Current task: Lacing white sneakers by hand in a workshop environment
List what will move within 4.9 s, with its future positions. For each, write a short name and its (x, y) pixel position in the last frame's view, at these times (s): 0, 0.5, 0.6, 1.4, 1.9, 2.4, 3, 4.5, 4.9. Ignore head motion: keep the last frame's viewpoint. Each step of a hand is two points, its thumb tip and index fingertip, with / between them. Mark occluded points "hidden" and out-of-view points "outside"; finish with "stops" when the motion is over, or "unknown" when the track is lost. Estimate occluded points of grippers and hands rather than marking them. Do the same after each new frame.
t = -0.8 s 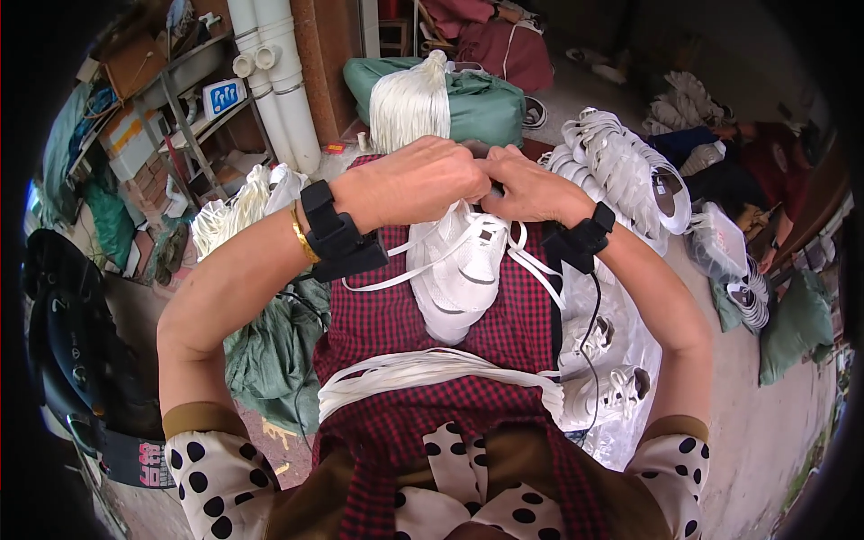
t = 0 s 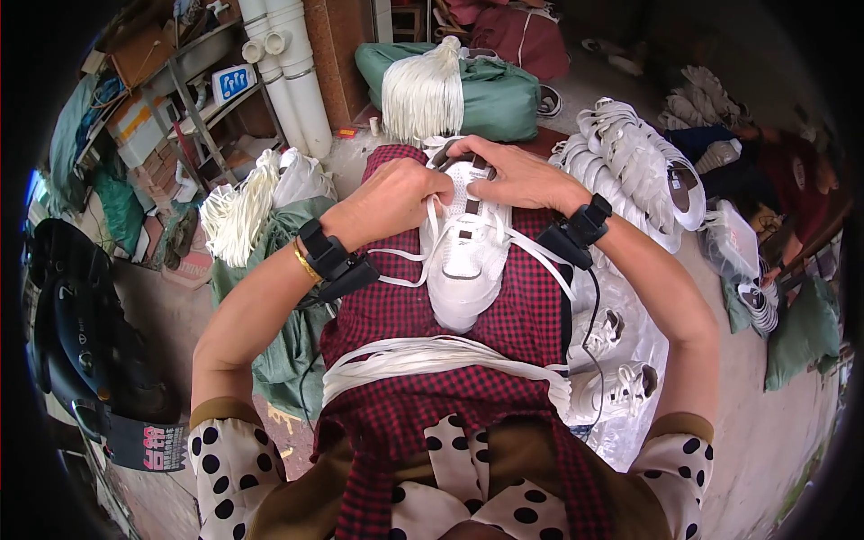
white flat shoelace: (466, 224) (465, 227) (466, 227) (480, 225) (473, 224) (470, 224) (472, 224) (476, 219) (484, 216)
left hand: (435, 203)/(440, 197) (427, 197)/(441, 196) (429, 201)/(432, 198) (472, 186)/(477, 188) (456, 197)/(456, 193) (451, 203)/(446, 202) (459, 208)/(458, 198) (469, 203)/(481, 168) (471, 187)/(479, 158)
right hand: (473, 187)/(456, 151) (478, 193)/(463, 154) (476, 192)/(462, 153) (474, 185)/(462, 158) (471, 177)/(457, 159) (464, 172)/(454, 164) (465, 173)/(457, 164) (487, 208)/(486, 191) (517, 192)/(517, 181)

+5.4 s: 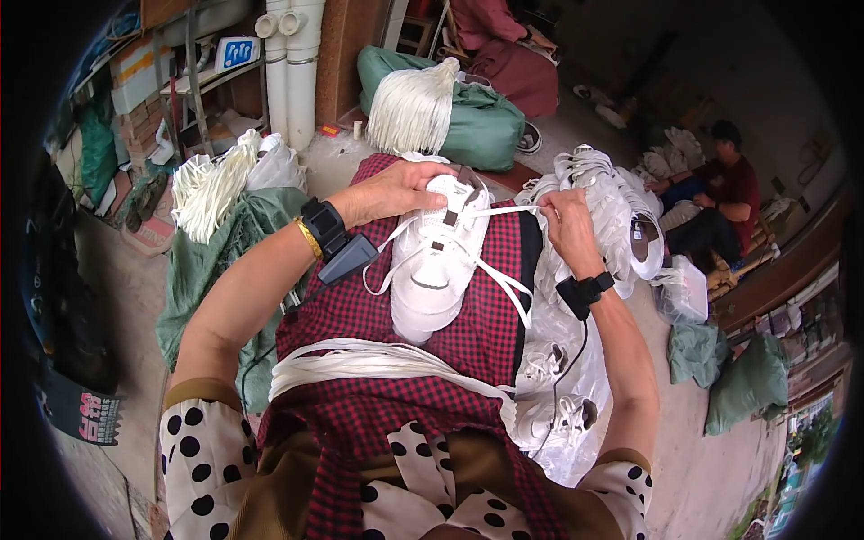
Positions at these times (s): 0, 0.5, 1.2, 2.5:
left hand: (449, 205)/(460, 182) (441, 235)/(443, 224) (441, 230)/(448, 222) (436, 225)/(443, 216)
right hand: (546, 209)/(545, 205) (475, 239)/(482, 238) (472, 237)/(473, 243) (477, 233)/(478, 217)

